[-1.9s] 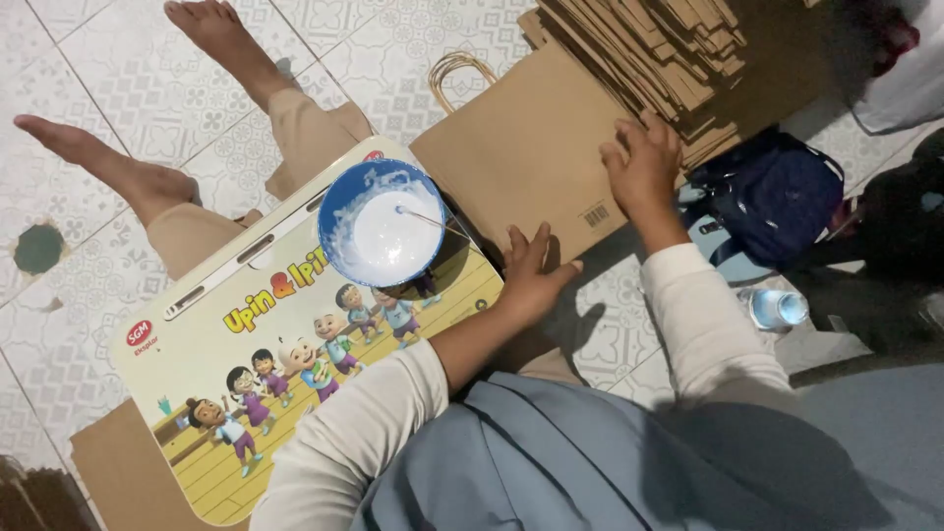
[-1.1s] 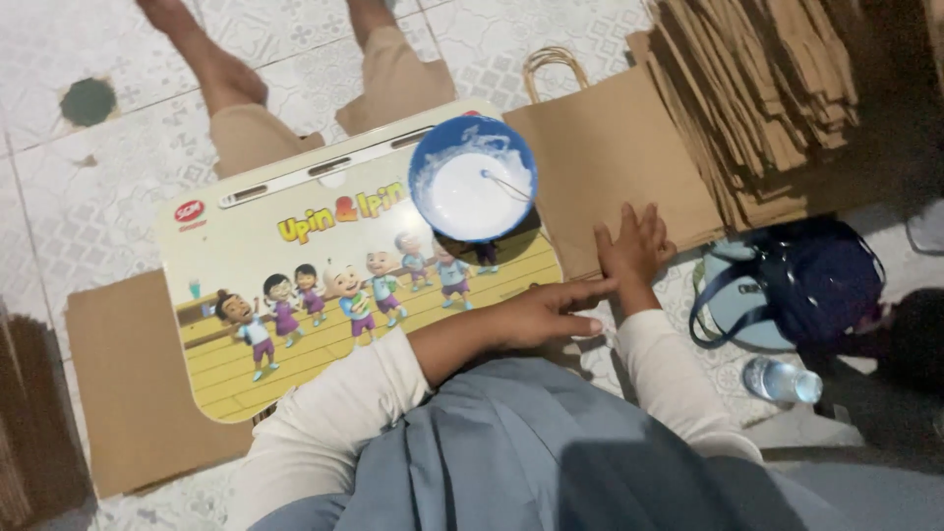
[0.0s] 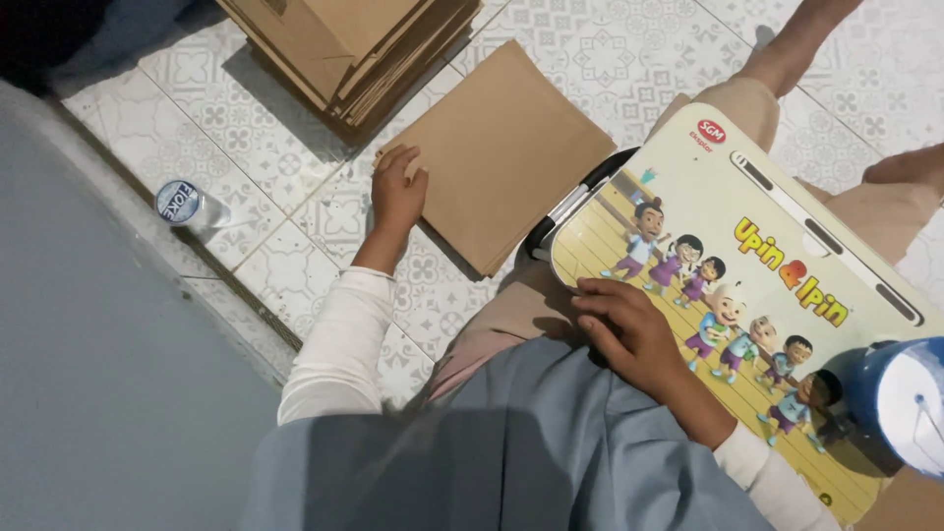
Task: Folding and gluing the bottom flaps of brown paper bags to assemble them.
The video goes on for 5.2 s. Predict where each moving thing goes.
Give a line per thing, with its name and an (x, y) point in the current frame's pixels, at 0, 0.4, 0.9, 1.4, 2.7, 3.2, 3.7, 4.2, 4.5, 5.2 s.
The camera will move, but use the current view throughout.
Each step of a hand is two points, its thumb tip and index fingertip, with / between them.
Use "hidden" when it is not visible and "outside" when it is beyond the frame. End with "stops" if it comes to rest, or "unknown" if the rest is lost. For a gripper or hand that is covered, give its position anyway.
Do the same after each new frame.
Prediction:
brown paper bag: (496, 155) (492, 155) (484, 154) (479, 151) (564, 122) (703, 172) (742, 187) (752, 190) (772, 199) (755, 218)
left hand: (425, 169)/(418, 150) (407, 177)/(378, 151) (403, 181)/(378, 154) (410, 183)/(385, 173) (531, 209)/(530, 188) (588, 253)/(593, 203) (648, 233)/(650, 193) (637, 254)/(647, 212) (640, 263)/(629, 238) (605, 269)/(648, 231)
right hand: (580, 319)/(572, 298) (578, 299)/(571, 282) (466, 289)/(458, 256) (473, 274)/(479, 235) (600, 175)/(583, 181) (777, 274)/(798, 254) (725, 299)/(776, 271) (750, 303)/(791, 280) (759, 318)/(773, 301) (706, 350)/(709, 343)

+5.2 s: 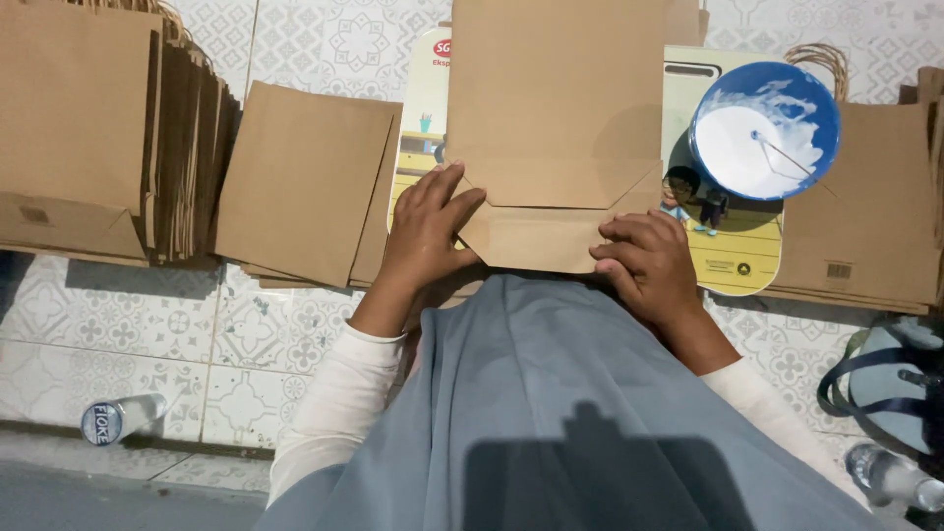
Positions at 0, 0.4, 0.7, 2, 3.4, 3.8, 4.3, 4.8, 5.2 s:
brown paper bag: (555, 125) (554, 125) (550, 126) (536, 113) (549, 108) stops
thin glue applicator stick: (782, 153) (782, 153) (782, 153) (781, 163) (745, 166) (749, 163) (745, 163) (747, 158) (752, 156)
left hand: (476, 251)/(484, 196) (485, 278)/(483, 202) (494, 228)/(484, 162) (548, 197)/(498, 141) (542, 212)/(504, 145) stops
right hand: (591, 266)/(594, 254) (589, 258)/(605, 260) (589, 254)/(611, 260) (793, 174)/(815, 170) (774, 176)/(773, 170) (776, 176)/(776, 169) (764, 186)/(774, 174) (781, 184)/(779, 178) (781, 177)/(787, 173)

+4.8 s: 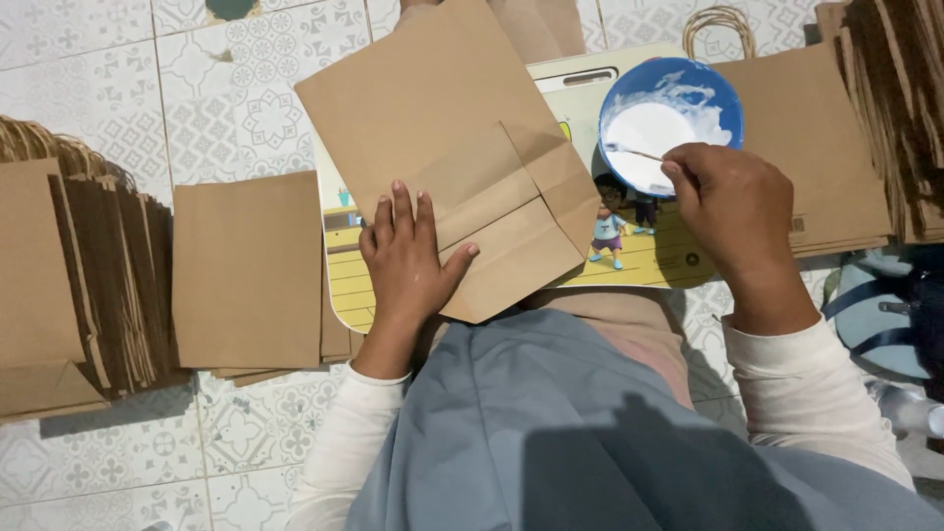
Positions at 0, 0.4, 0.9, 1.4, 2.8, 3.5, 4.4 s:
thin glue applicator stick: (637, 152) (642, 149) (651, 135) (456, 219) (433, 235) (435, 221) (452, 216)
left hand: (474, 245)/(420, 196) (472, 242)/(418, 192) (457, 237)/(397, 186) (403, 228)/(376, 187) (393, 229)/(389, 188) (394, 229)/(389, 189) (408, 236)/(393, 189)
right hand: (675, 167)/(673, 162) (674, 160)/(679, 155) (688, 154)/(686, 148) (491, 214)/(492, 207) (465, 238)/(465, 234) (469, 224)/(470, 220) (486, 217)/(482, 209)

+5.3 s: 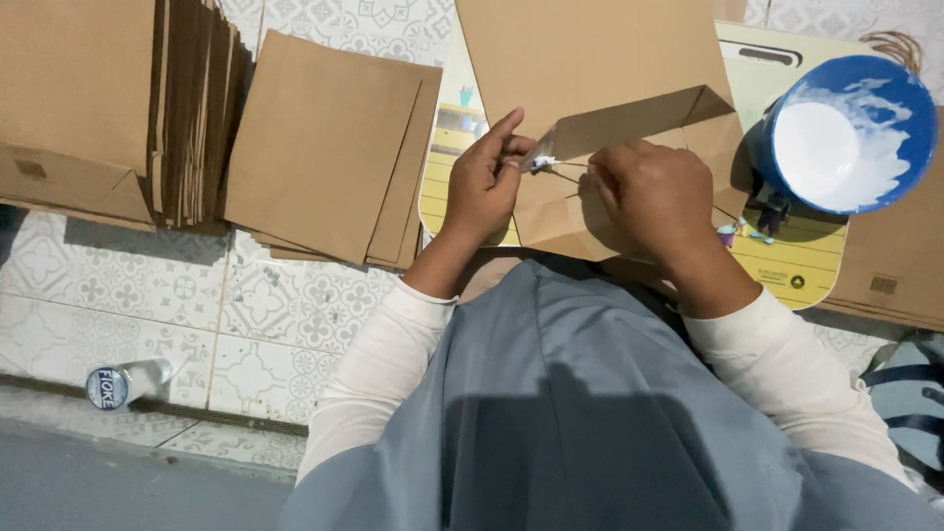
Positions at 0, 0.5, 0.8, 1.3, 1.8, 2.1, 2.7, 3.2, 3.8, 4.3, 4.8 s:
brown paper bag: (602, 103) (601, 98) (591, 104) (604, 103) (572, 116) (577, 117) (584, 127) (579, 129) stops
thin glue applicator stick: (563, 162) (756, 121) (861, 188) (737, 199) (691, 169) (678, 148) (691, 159) (680, 153) (697, 179) (688, 166) (676, 183)
left hand: (511, 166)/(521, 111) (509, 182)/(528, 130) (493, 185)/(516, 138) (647, 179)/(661, 120) (624, 145)/(646, 122) (619, 148)/(653, 114) (629, 158)/(660, 106) (627, 160)/(657, 103) (628, 160)/(663, 102) (629, 164)/(664, 107) (628, 164)/(661, 110)
right hand: (605, 175)/(603, 168) (799, 155)/(801, 143) (895, 228)/(892, 215) (770, 225)/(757, 216) (714, 197)/(708, 184) (704, 173)/(697, 166) (715, 186)/(710, 175) (704, 177)/(703, 170) (727, 208)/(724, 200) (713, 191)/(711, 183) (706, 204)/(704, 195)

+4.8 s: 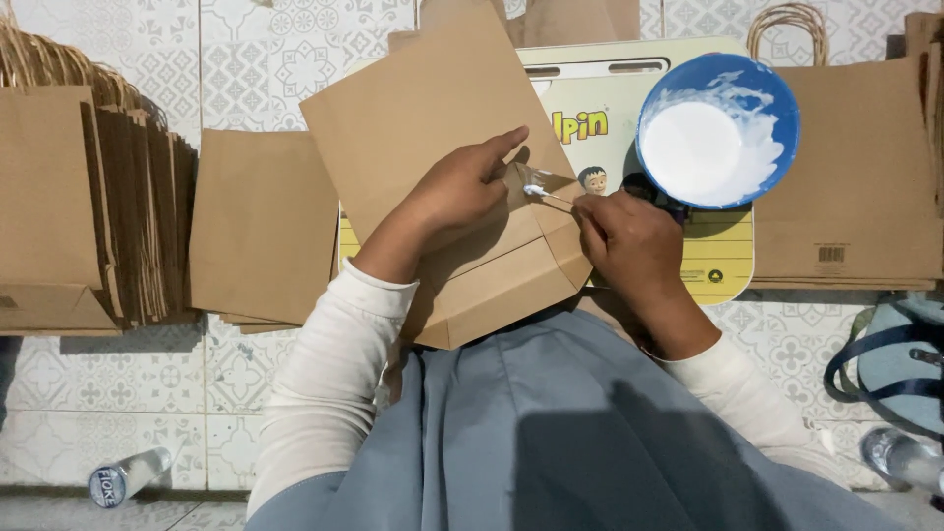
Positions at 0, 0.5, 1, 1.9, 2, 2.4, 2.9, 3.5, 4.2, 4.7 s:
thin glue applicator stick: (553, 198) (558, 198) (561, 198) (562, 197) (562, 197) (569, 191) (567, 184) (590, 188) (568, 192) (568, 194)
right hand: (585, 212)/(583, 203) (588, 215)/(586, 205) (590, 214)/(591, 204) (593, 211)/(590, 202) (592, 211)/(591, 202) (599, 205)/(595, 199) (596, 198)/(594, 194) (615, 208)/(613, 199) (601, 209)/(600, 204) (595, 215)/(599, 210)

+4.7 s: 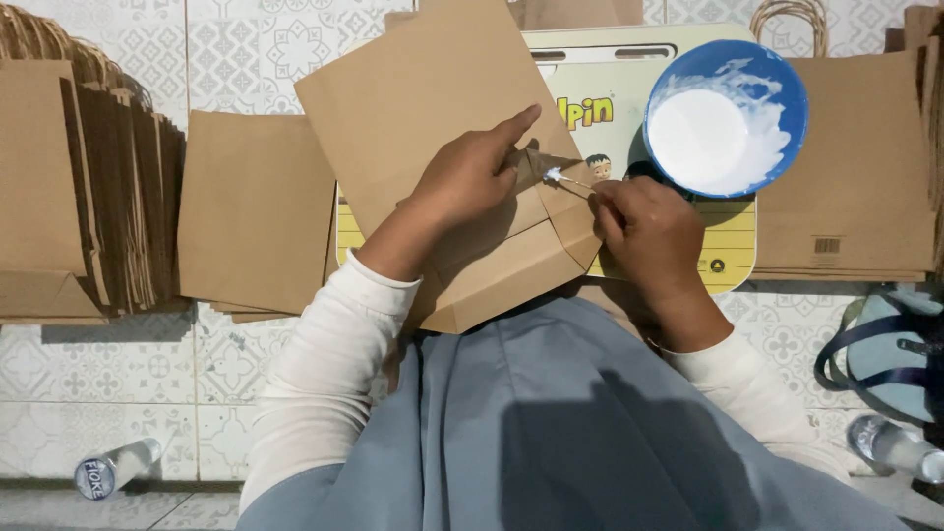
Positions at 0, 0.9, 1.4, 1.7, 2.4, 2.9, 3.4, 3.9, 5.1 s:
brown paper bag: (450, 155) (446, 158) (440, 158) (428, 171) (431, 167) (449, 146) (448, 139) (422, 149) (453, 169)
thin glue applicator stick: (572, 181) (554, 166) (712, 137) (714, 138) (762, 123) (749, 144) (700, 155) stops
left hand: (510, 180)/(530, 113) (505, 170)/(525, 101) (498, 164)/(517, 93) (471, 170)/(499, 93) (368, 262)/(368, 210) (376, 226)/(394, 180) (381, 227)/(394, 181) (403, 197)/(407, 174) (461, 218)/(452, 168)
right hand: (599, 203)/(603, 198) (586, 189)/(585, 174) (744, 172)/(744, 157) (752, 168)/(743, 153) (810, 165)/(796, 140) (793, 173)/(782, 154) (781, 148)/(758, 132) (463, 134)/(444, 110) (451, 182)/(444, 139)

